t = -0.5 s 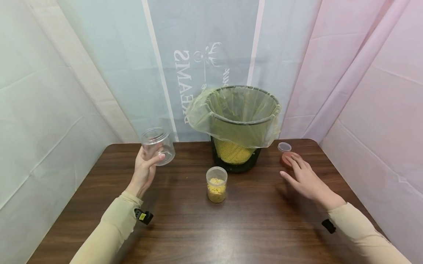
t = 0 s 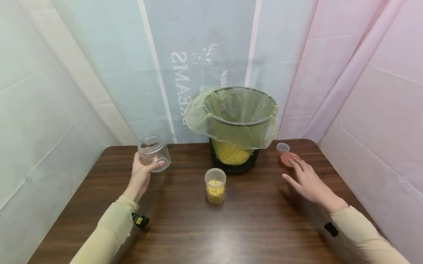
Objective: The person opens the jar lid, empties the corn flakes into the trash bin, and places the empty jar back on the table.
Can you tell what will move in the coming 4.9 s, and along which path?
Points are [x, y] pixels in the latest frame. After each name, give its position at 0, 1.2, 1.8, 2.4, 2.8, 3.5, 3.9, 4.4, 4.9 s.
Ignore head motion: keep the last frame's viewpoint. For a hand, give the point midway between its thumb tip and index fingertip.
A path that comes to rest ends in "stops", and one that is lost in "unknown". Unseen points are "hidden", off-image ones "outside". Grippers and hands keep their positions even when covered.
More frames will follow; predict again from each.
wide empty clear jar: [154, 154] [148, 159] stops
left hand: [156, 156] [150, 162] [149, 162] [149, 163] [148, 164] [142, 161] [137, 160] [152, 162] [167, 162]
right hand: [292, 168] [298, 171] [301, 172] [299, 172] [297, 172] [292, 173] [286, 172] [273, 175] [258, 180]

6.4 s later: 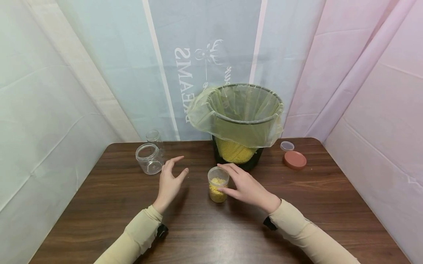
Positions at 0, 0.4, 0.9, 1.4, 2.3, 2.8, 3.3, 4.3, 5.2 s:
tall clear jar of corn flakes: [218, 186] [218, 186] [223, 184] [227, 182] [230, 175] stops
clear plastic screw lid: [219, 175] [219, 175] [226, 173] [233, 171] [244, 164] [247, 163] [250, 161] [248, 164] [247, 162]
left hand: [187, 164] [191, 166] [200, 168] [215, 176] [233, 180] stops
right hand: [220, 179] [220, 179] [228, 176] [236, 174] [247, 166] [251, 164] [247, 156] [244, 161] [249, 153]

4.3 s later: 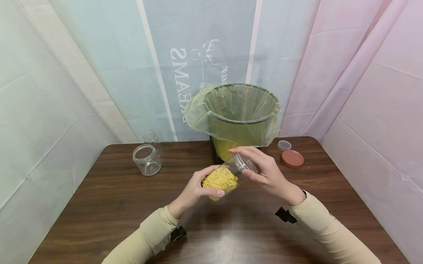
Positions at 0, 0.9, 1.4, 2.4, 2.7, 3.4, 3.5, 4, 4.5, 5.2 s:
tall clear jar of corn flakes: [227, 176] [228, 173] [226, 171] [226, 177] [226, 174] [226, 171] [226, 171] [228, 171] [226, 167] [212, 158]
clear plastic screw lid: [245, 164] [244, 161] [243, 159] [244, 162] [243, 159] [242, 159] [242, 159] [244, 155] [254, 151] [271, 153]
left hand: [229, 180] [229, 178] [228, 176] [226, 181] [228, 178] [228, 177] [228, 178] [229, 179] [228, 176] [217, 167]
right hand: [241, 161] [245, 153] [244, 157] [247, 160] [247, 152] [242, 155] [242, 156] [245, 152] [255, 149] [271, 152]

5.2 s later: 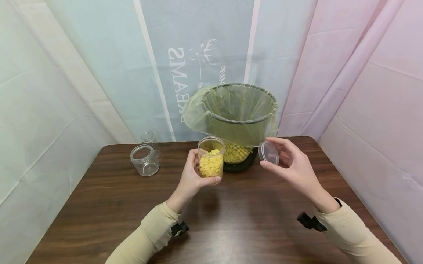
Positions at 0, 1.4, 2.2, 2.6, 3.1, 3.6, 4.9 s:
tall clear jar of corn flakes: [211, 158] [184, 160] [177, 161] stops
clear plastic screw lid: [269, 153] [287, 157] [292, 162] [293, 164] [294, 167] [295, 170] [293, 173]
left hand: [216, 167] [189, 167] [183, 169] stops
right hand: [269, 152] [287, 155] [291, 160] [295, 163] [298, 167] [299, 170] [298, 172]

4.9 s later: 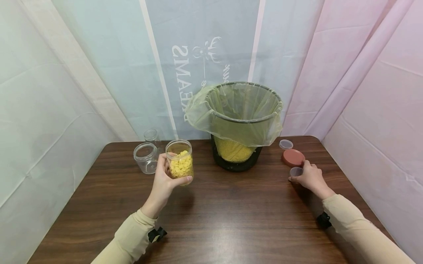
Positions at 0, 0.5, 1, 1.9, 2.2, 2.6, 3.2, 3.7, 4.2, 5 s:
tall clear jar of corn flakes: [180, 162] [183, 157] [187, 149] [196, 128] [197, 124] [199, 116] [204, 105] [204, 100] [208, 97] [214, 96]
left hand: [185, 169] [187, 165] [191, 155] [200, 130] [200, 126] [202, 117] [203, 106] [202, 105] [204, 98] [203, 94]
right hand: [302, 172] [304, 163] [305, 147] [292, 115] [287, 108] [283, 108] stops

